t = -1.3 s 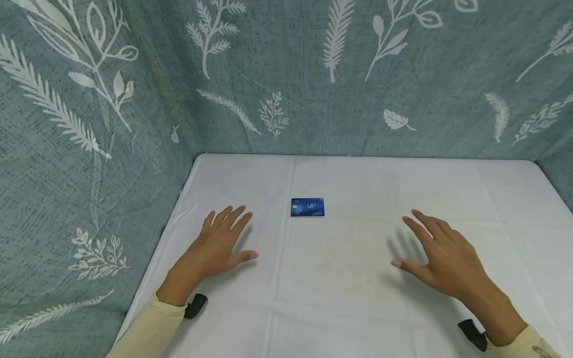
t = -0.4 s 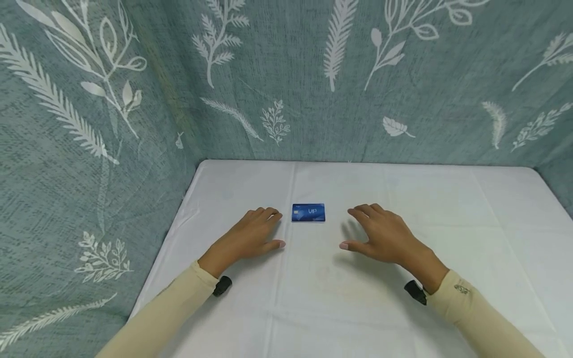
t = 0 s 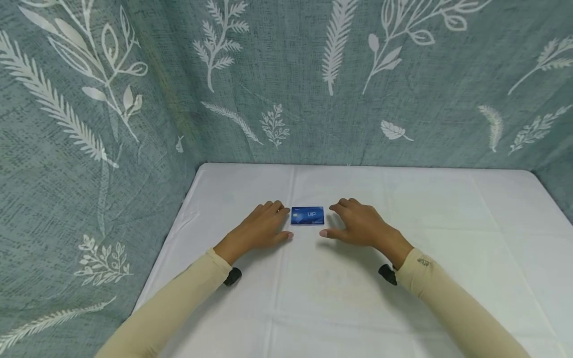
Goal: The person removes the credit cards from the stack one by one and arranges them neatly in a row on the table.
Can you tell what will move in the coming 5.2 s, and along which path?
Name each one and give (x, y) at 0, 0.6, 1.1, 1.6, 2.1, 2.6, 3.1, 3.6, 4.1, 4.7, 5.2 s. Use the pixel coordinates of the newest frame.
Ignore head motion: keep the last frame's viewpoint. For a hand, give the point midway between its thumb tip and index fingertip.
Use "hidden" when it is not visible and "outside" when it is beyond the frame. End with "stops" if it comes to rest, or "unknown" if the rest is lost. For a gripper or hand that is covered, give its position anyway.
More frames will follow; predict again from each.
left hand: (280, 222) (286, 216) (289, 215) (289, 216) (289, 215) (290, 215) (290, 214) (290, 216) (289, 216) stops
right hand: (314, 221) (305, 217) stops

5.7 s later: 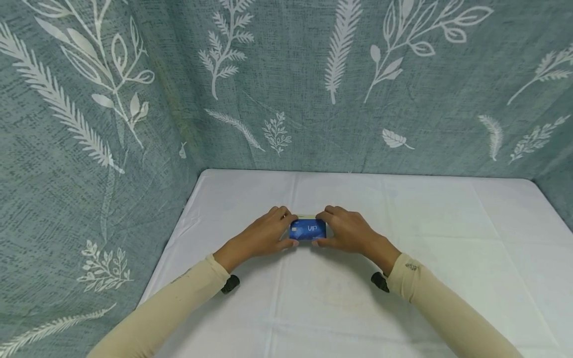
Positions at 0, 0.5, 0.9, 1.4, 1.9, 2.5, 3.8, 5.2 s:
blue VIP credit card: (307, 229) (306, 232) (305, 235) (304, 236) (301, 239) (298, 241) (291, 247) (285, 250)
left hand: (287, 229) (285, 232) (284, 235) (283, 237) (280, 239) (277, 241) (270, 248) (263, 251)
right hand: (304, 230) (303, 233) (302, 235) (302, 238) (299, 240) (296, 241) (291, 248) (284, 251)

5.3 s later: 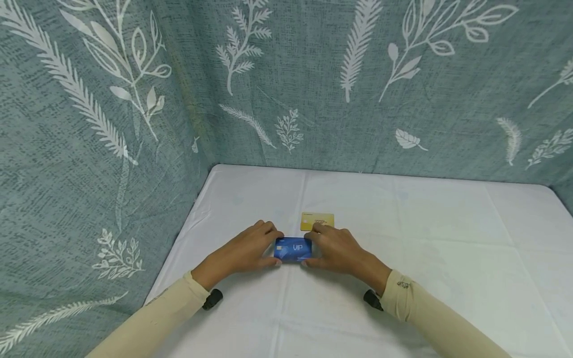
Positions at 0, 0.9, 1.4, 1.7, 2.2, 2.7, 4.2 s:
blue VIP credit card: (293, 249) (290, 250) (288, 251) (286, 251) (284, 252) (282, 253) (279, 254)
left hand: (272, 247) (269, 250) (266, 250) (265, 251) (263, 252) (262, 252) (258, 253)
right hand: (292, 248) (290, 250) (289, 251) (287, 252) (286, 252) (284, 253) (281, 255)

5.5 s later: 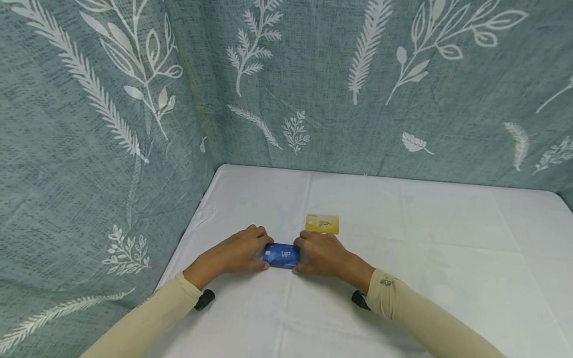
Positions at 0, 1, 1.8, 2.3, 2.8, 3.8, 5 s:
left hand: (260, 253) (258, 252) (257, 252) (256, 251) (257, 252) (258, 251) (272, 242)
right hand: (283, 256) (281, 255) (280, 256) (280, 255) (281, 255) (282, 254) (303, 239)

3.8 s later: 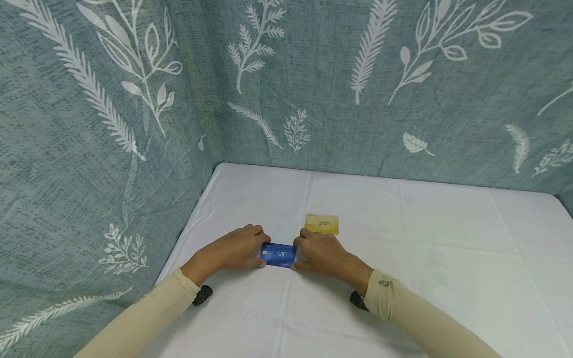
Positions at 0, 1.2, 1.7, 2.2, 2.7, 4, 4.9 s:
left hand: (257, 251) (271, 242) (279, 237) (286, 232) (290, 227) (296, 221) (302, 221)
right hand: (282, 254) (303, 239) (312, 234) (316, 233) (318, 228) (318, 223) (317, 224)

